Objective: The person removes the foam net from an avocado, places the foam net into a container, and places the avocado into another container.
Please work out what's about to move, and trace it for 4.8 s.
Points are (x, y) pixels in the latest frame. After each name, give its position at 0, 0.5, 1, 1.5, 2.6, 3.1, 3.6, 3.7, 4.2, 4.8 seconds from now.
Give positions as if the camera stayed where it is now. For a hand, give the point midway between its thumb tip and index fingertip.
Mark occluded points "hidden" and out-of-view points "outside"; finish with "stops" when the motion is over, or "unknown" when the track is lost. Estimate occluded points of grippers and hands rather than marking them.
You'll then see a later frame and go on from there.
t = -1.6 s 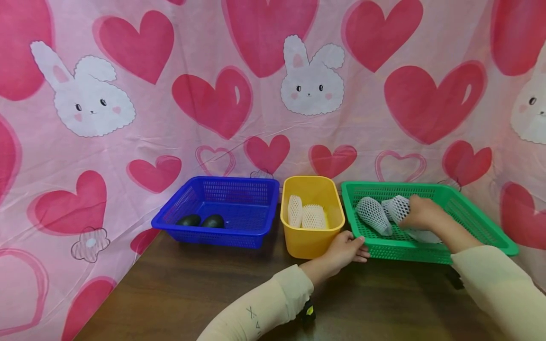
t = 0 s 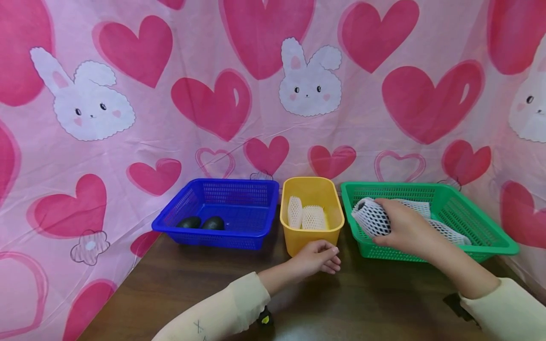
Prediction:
dark green avocado: (375, 220) (358, 234) (340, 250) (324, 266) (314, 283) stops
white foam net: (373, 219) (356, 233) (338, 250) (323, 266) (312, 283) (313, 284) (315, 282) stops
left hand: (340, 255) (320, 255) (301, 257) (294, 261) (291, 276) (296, 279) (295, 279) (294, 280) (296, 277) (301, 274)
right hand: (374, 224) (356, 238) (338, 254) (324, 270) (314, 286) (313, 287) (322, 282) stops

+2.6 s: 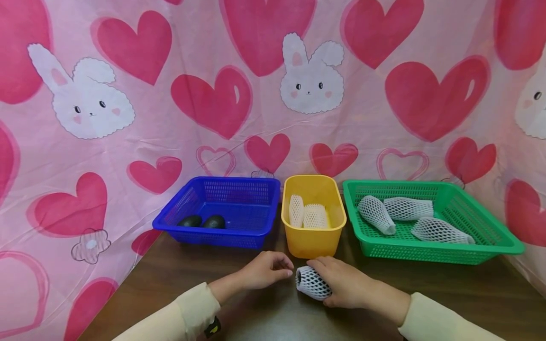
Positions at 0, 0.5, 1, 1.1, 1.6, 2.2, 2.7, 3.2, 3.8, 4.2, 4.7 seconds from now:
left hand: (293, 275) (298, 278) (296, 279) (296, 280) (298, 277) (302, 274) (306, 281) (306, 284) stops
right hand: (315, 286) (315, 286) (324, 281) (326, 281) (326, 282) (326, 283) (325, 283) (325, 285) (327, 287) stops

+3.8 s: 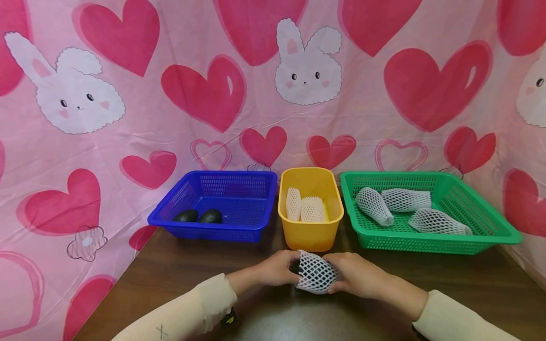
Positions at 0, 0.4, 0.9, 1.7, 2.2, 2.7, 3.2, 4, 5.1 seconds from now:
dark green avocado: (312, 273) (310, 273) (307, 271) (300, 266) (295, 264) (289, 263) (285, 262) stops
white foam net: (317, 273) (318, 274) (319, 273) (318, 270) (325, 266) (336, 259) (335, 251) (325, 196) (313, 181)
left hand: (303, 279) (301, 279) (300, 278) (297, 268) (292, 266) (287, 264) (284, 264) stops
right hand: (324, 281) (326, 281) (327, 278) (331, 277) (338, 270) (351, 264) (352, 255) (341, 205) (325, 190)

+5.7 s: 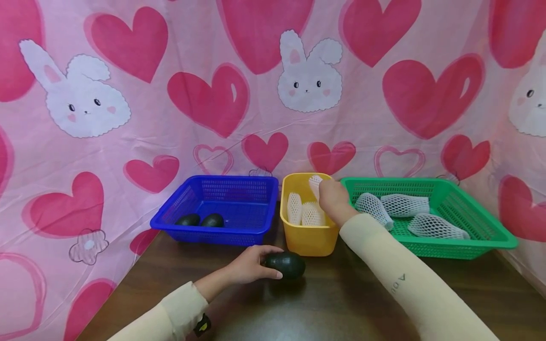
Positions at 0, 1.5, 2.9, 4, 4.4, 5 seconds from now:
dark green avocado: (285, 265) (286, 265) (276, 252) (235, 201) (231, 202) (237, 207)
white foam net: (317, 189) (312, 198) (311, 209) stops
left hand: (283, 267) (284, 266) (273, 253) (231, 202) (229, 202) (236, 207)
right hand: (324, 196) (315, 209) (314, 196) (268, 230) (263, 245) (264, 232)

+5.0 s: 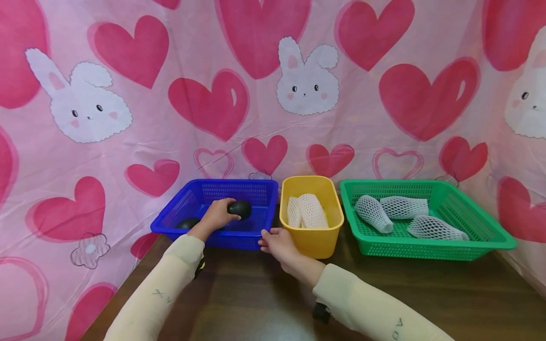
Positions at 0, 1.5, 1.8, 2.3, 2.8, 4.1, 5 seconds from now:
right hand: (264, 234) (262, 232) (262, 233) (262, 233) (261, 235) (265, 244) (282, 236)

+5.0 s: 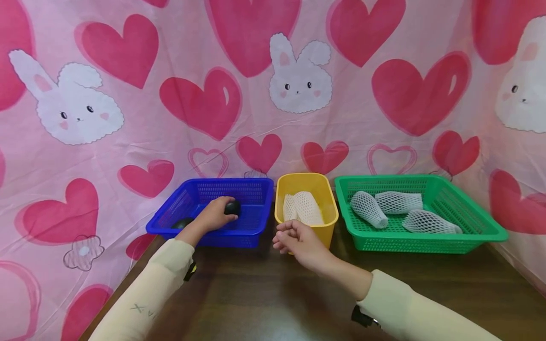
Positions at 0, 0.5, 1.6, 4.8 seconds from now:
left hand: (234, 209) (247, 209) (336, 246) (357, 232)
right hand: (277, 234) (316, 213) (395, 187) unknown

